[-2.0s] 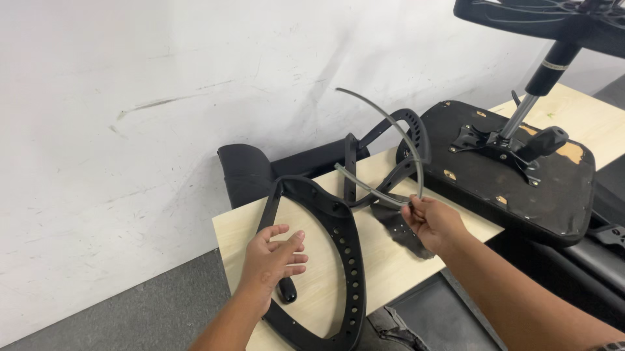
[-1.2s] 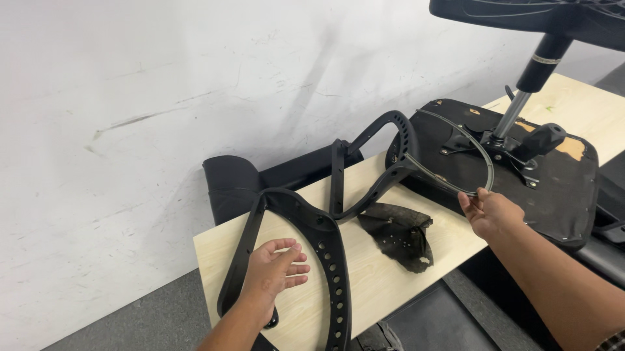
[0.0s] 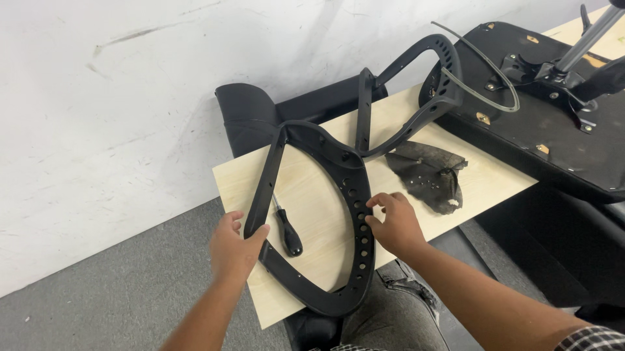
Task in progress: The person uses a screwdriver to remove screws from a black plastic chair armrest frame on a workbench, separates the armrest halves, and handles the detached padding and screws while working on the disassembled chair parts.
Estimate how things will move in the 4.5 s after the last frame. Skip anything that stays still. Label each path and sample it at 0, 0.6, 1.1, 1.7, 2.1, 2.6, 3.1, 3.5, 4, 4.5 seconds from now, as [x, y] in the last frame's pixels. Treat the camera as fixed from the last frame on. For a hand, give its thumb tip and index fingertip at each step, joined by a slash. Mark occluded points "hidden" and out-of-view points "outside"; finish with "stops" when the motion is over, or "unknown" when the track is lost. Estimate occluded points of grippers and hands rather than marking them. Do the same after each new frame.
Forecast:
curved grey metal strip: [508, 84] [508, 84] [508, 84] [508, 84] [508, 84] [538, 92] [526, 100] [519, 96] stops
black perforated armrest frame: [357, 198] [355, 192] [346, 198] [346, 198] [346, 198] [346, 198] [346, 198] [346, 198] [330, 205] [316, 192]
black-handled screwdriver: [286, 228] [292, 217] [324, 199] [315, 207] [307, 206] [316, 204] [317, 204] [308, 205] [227, 208] [217, 221]
left hand: [268, 229]/[242, 216] [271, 253]/[265, 251] [289, 244]/[250, 219] [319, 219]/[304, 228] [313, 219]/[301, 234] [319, 216]/[310, 232] [319, 218]/[311, 234] [319, 221]/[306, 232] [257, 231]/[242, 229] [254, 236]/[244, 246]
right hand: [366, 218]/[369, 204] [315, 259]/[308, 241] [342, 214]/[350, 213] [391, 156]/[395, 154] [464, 135]/[476, 120] [485, 156]/[501, 155] [481, 154]/[498, 154] [402, 163]/[407, 163] [353, 252]/[369, 215] [347, 244]/[351, 208]

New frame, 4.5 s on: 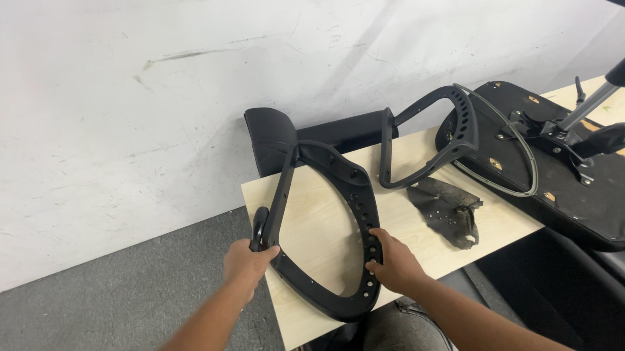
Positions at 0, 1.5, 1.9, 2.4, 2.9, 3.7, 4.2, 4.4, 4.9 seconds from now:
black perforated armrest frame: [364, 212] [322, 144] stops
black perforated armrest frame: [466, 120] [466, 120] [472, 114] [477, 114] [477, 114] [467, 118] [469, 122] [466, 125] [456, 131]
black-handled screwdriver: [258, 232] [233, 189] [252, 209] [280, 212] [283, 219] [280, 221] stops
left hand: [278, 251]/[267, 260] [249, 194]/[247, 200] [275, 212]/[268, 219] [298, 219]/[290, 229] [300, 225]/[293, 235] [296, 229]/[289, 239] [298, 229]/[291, 240] [299, 229]/[295, 239] [297, 232]/[289, 243]
right hand: [369, 266]/[373, 231] [329, 213]/[337, 202] [401, 189]/[410, 199] [409, 179]/[405, 185] [414, 174]/[409, 178] [409, 180]/[408, 184] [412, 177]/[410, 184] [406, 184]/[403, 190] [402, 201]/[400, 206]

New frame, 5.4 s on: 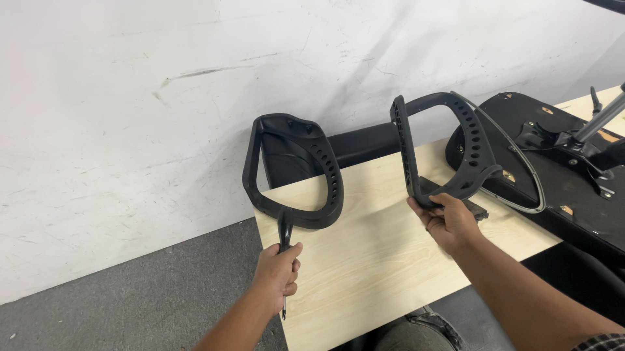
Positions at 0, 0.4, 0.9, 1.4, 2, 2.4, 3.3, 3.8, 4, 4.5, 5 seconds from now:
black perforated armrest frame: [325, 161] [325, 161] [325, 161] [325, 161] [325, 161] [325, 161] [325, 161] [310, 131] [307, 124] [334, 152] [402, 120]
black perforated armrest frame: [475, 139] [443, 144] [409, 159] [382, 173] [367, 199] [395, 225] [357, 209] [325, 182] [319, 175] [314, 165] [350, 177]
black-handled screwdriver: [284, 239] [293, 233] [288, 236] [288, 235] [281, 245] [290, 254] [229, 257] [195, 257] [190, 258] [186, 260] [214, 246]
left hand: [300, 244]/[292, 255] [308, 241]/[301, 251] [306, 242]/[295, 254] [318, 233]/[310, 249] [321, 263]/[310, 256] [319, 276]/[304, 275] [265, 274]/[250, 271] [237, 271]/[217, 270] [233, 268]/[215, 268] [232, 269]/[218, 262] [257, 260]/[240, 258]
right hand: [432, 195]/[425, 201] [414, 206]/[411, 212] [397, 221]/[397, 228] [377, 251]/[369, 257] [353, 279]/[355, 260] [389, 258]/[382, 262] [395, 218]/[379, 224] [347, 209]/[337, 215] [346, 210]/[338, 214] [345, 200]/[333, 204] [399, 182]/[395, 176]

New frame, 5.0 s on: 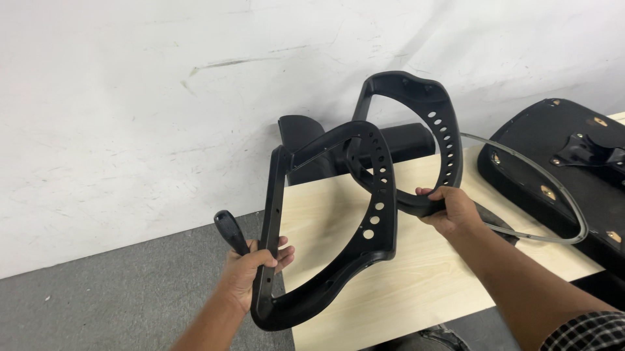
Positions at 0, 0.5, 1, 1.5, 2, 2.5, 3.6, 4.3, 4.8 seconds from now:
black perforated armrest frame: [444, 132] [550, 136] [591, 152] [589, 153] [572, 150] [578, 152] [590, 172] stops
black perforated armrest frame: [382, 195] [413, 184] [417, 197] [416, 203] [416, 203] [415, 203] [414, 203] [409, 205] [398, 218]
black-handled screwdriver: [236, 240] [272, 230] [293, 238] [296, 243] [306, 246] [303, 248] [301, 246] [301, 248] [287, 255]
black fabric scrap with screws: [496, 223] [496, 223] [496, 223] [496, 223] [496, 223] [496, 223] [496, 223] [474, 225] [448, 235]
left hand: [276, 258]/[260, 254] [313, 245]/[304, 236] [331, 250]/[315, 248] [332, 255]/[317, 251] [336, 264]/[329, 259] [334, 267]/[329, 260] [334, 262]/[330, 257] [331, 266]/[325, 263] [312, 264]/[306, 271]
right hand: [432, 196]/[428, 189] [515, 193]/[516, 187] [556, 206]/[554, 207] [570, 208]/[568, 213] [558, 202]/[564, 211] [559, 205]/[559, 207] [572, 223]/[576, 231] [482, 258]/[495, 258] [457, 260]/[488, 261]

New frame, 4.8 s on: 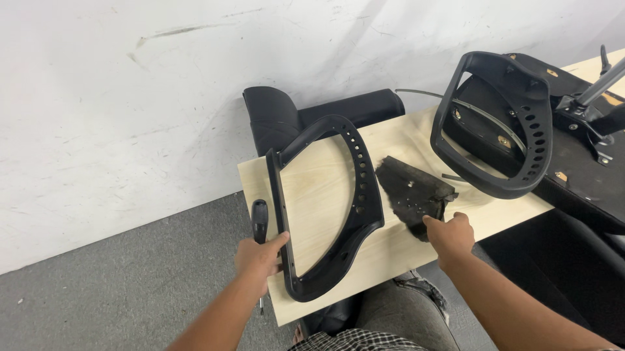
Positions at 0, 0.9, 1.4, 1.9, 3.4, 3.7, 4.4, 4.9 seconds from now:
black perforated armrest frame: [364, 180] [352, 191] [351, 175] [360, 173] [364, 188] [361, 190] [332, 191] [315, 177]
black-handled screwdriver: [260, 231] [327, 253] [347, 222] [348, 228] [351, 256] [364, 246] [376, 237] [375, 250]
left hand: [286, 237]/[281, 245] [340, 285]/[319, 276] [302, 323]/[305, 269] [310, 322]/[312, 271] [313, 315]/[311, 274] [321, 318]/[314, 284] [346, 319]/[331, 280] [334, 283]/[348, 272]
right hand: [426, 220]/[456, 218] [315, 251]/[315, 242] [350, 225]/[350, 213] [347, 230]/[348, 222] [353, 251]/[356, 233] [369, 241]/[374, 219] [381, 234]/[385, 214] [371, 242]/[376, 227]

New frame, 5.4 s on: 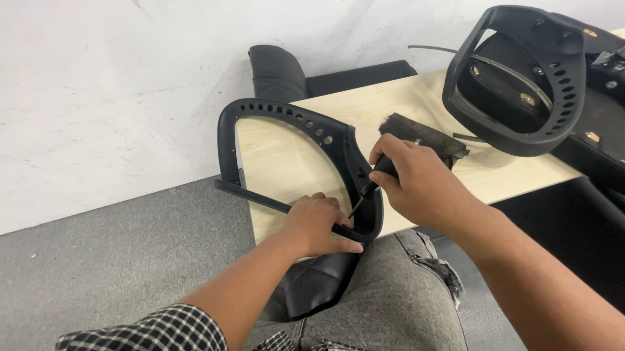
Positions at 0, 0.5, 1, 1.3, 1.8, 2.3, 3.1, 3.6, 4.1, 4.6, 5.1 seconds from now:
black perforated armrest frame: [312, 125] [309, 124] [313, 124] [313, 123] [311, 126] [309, 124] [318, 131] [337, 138] [340, 129] stops
black-handled screwdriver: [372, 185] [373, 177] [390, 192] [383, 198] [368, 203] [364, 203] [372, 204] [353, 218] [327, 206] [329, 211] [326, 202]
left hand: [357, 255]/[344, 230] [348, 239]/[345, 227] [341, 236]/[345, 229] [338, 234]/[349, 226] [346, 242]/[345, 228] [347, 251]/[346, 224] [275, 190]/[259, 208] [270, 172]/[265, 176] [312, 220]/[297, 222] [319, 228]/[303, 220] [322, 219]/[312, 220]
right hand: [372, 175]/[377, 163] [376, 173]/[377, 159] [388, 185]/[391, 172] [385, 195]/[382, 178] [359, 189]/[380, 185] [353, 186]/[378, 185] [374, 198]/[376, 201] [366, 214]/[364, 207] [312, 212]/[332, 201] [340, 212]/[338, 218] [320, 207]/[331, 199]

